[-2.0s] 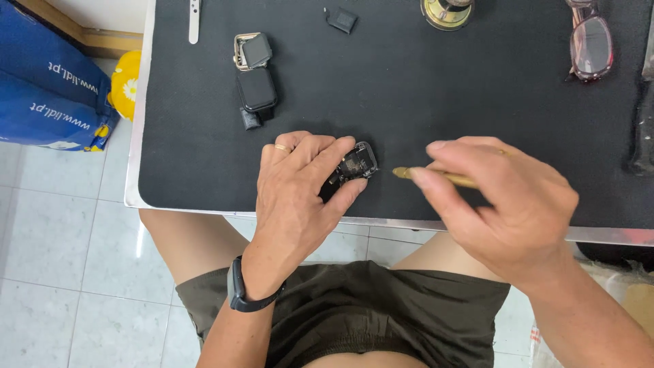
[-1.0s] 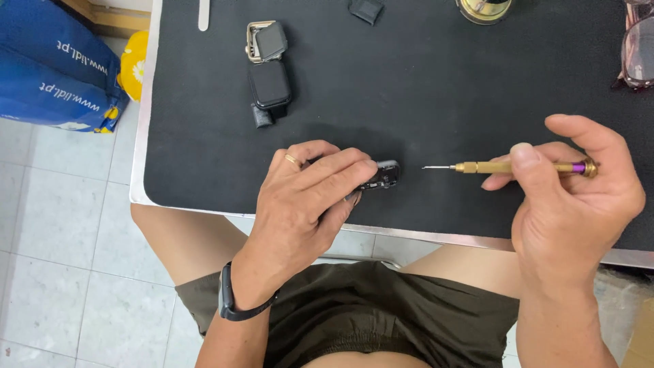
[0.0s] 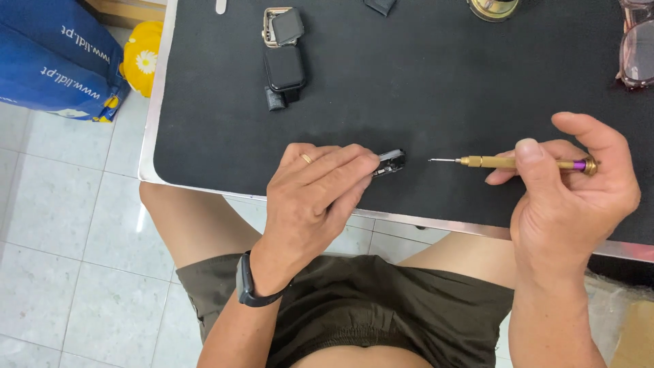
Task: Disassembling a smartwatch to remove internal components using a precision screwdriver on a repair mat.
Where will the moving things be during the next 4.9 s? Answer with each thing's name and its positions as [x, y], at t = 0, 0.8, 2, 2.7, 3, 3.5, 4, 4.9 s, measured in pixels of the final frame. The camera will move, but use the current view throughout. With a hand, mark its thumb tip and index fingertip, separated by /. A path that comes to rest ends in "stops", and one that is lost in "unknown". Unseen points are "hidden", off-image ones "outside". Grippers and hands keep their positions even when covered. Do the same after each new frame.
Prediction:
gold precision screwdriver: [513, 163] [519, 158] [531, 171] [445, 198] [445, 189] [438, 189] [433, 187] [439, 173]
right hand: [524, 139]/[556, 120] [535, 135]/[559, 115] [550, 162]/[585, 126] [420, 173]/[434, 160] [415, 160]/[423, 149] [411, 160]/[414, 151] [402, 161]/[406, 148] [421, 150]/[437, 123]

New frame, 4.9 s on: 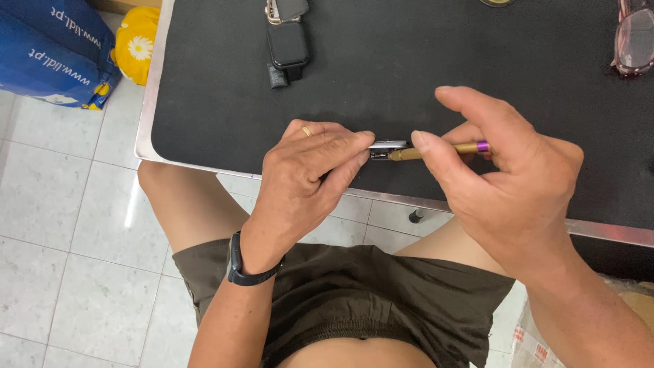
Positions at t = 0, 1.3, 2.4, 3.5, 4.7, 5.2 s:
gold precision screwdriver: [445, 150] [445, 157] [444, 161] [448, 164] stops
right hand: [427, 128]/[444, 98] [434, 132]/[452, 112] [438, 140]/[459, 119] [445, 147]/[472, 120] [447, 151]/[473, 126] [449, 149]/[476, 126]

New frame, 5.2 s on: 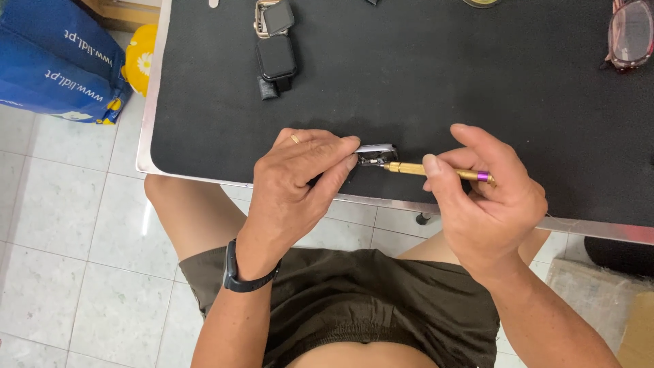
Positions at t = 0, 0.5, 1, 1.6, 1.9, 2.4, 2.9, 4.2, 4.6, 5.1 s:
open smartwatch casing: [375, 154] [376, 156] [375, 154] [375, 154] [375, 154] [376, 153] [376, 153] [370, 145] [349, 133] [355, 132]
gold precision screwdriver: [433, 171] [434, 171] [435, 169] [434, 169] [434, 170] [434, 170] [436, 173] [573, 2] outside [531, 7]
left hand: [351, 159]/[359, 145] [351, 157]/[359, 145] [351, 157]/[359, 145] [351, 157]/[359, 145] [351, 157]/[359, 145] [351, 157]/[359, 145] [352, 156]/[359, 144] [368, 163]/[358, 128] [354, 148]/[334, 120] [358, 148]/[338, 119]
right hand: [434, 153]/[459, 130] [437, 152]/[461, 130] [440, 149]/[460, 129] [436, 150]/[456, 130] [437, 149]/[455, 134] [436, 147]/[454, 133] [443, 152]/[464, 136] outside outside [530, 28]/[530, 25]

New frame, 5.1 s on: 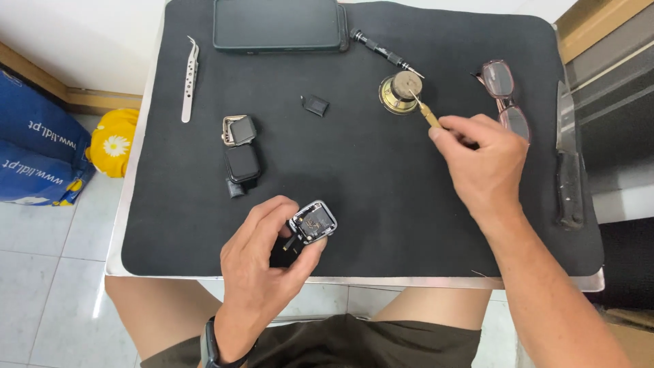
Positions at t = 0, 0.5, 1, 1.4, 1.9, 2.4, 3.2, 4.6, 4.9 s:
open smartwatch casing: [314, 222] [300, 225] [303, 213] [308, 207] [307, 206] [306, 208] [309, 215] [318, 194] [307, 210]
gold precision screwdriver: [433, 122] [430, 121] [422, 136] stops
left hand: [317, 233]/[298, 213] [306, 235]/[281, 217] [300, 235]/[278, 208] [299, 223]/[284, 198] [304, 217]/[287, 191] [306, 217]/[287, 193] [304, 223]/[290, 196] [303, 233]/[288, 188] [305, 228]/[303, 227]
right hand: [439, 129]/[438, 128] [438, 131]/[438, 128] [322, 225]/[303, 182] [326, 220]/[307, 179] [323, 220]/[305, 180] [319, 223]/[302, 183] [315, 233]/[305, 195] [323, 191]/[324, 193] [311, 210]/[315, 213]

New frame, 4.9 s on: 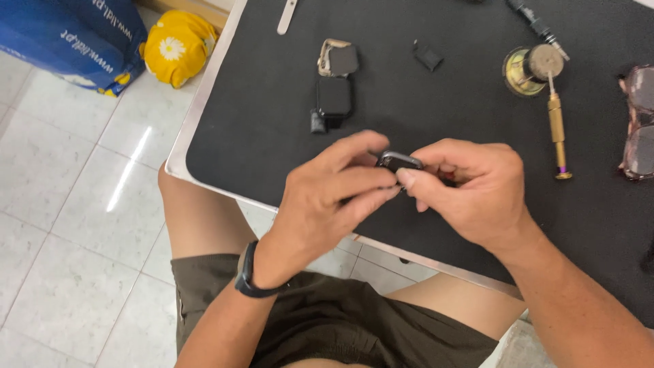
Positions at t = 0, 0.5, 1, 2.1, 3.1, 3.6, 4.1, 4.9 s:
open smartwatch casing: [400, 168] [398, 175] [396, 173] [394, 170] [398, 173] [397, 176] stops
left hand: [392, 186]/[393, 185] [382, 181]/[392, 170] [375, 176]/[362, 180] [365, 166]/[365, 174] [355, 174]/[359, 185] [353, 175]/[354, 191] [354, 180]/[356, 187] [354, 178]/[360, 182]
right hand: [401, 170]/[404, 173] [406, 173]/[400, 169] [407, 170]/[404, 169] [411, 179]/[397, 139] [414, 186]/[413, 145] [413, 188]/[414, 146] [402, 205]/[395, 160] [402, 208]/[398, 153]

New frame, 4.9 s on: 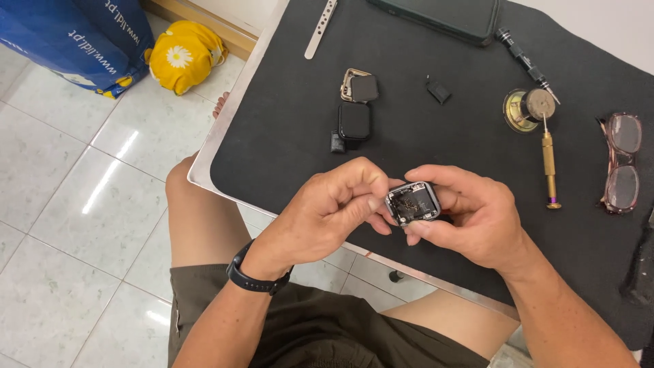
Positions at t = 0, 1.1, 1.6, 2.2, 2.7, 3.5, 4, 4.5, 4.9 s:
open smartwatch casing: [413, 202] [413, 197] [410, 197] [408, 190] [408, 188] [410, 191] stops
left hand: [379, 199]/[382, 202] [405, 229]/[404, 192] [408, 226]/[411, 184] [393, 214]/[403, 167] [391, 213]/[400, 164] [403, 215]/[410, 172] [392, 209]/[411, 174] [386, 202]/[412, 179] [389, 201]/[412, 181]
right hand: [413, 228]/[411, 177] [417, 221]/[408, 172] [432, 202]/[405, 164] [438, 191]/[409, 160] [437, 192]/[413, 160] [432, 187]/[408, 162] [434, 192]/[416, 165] [433, 199]/[419, 173] [432, 199]/[418, 172]

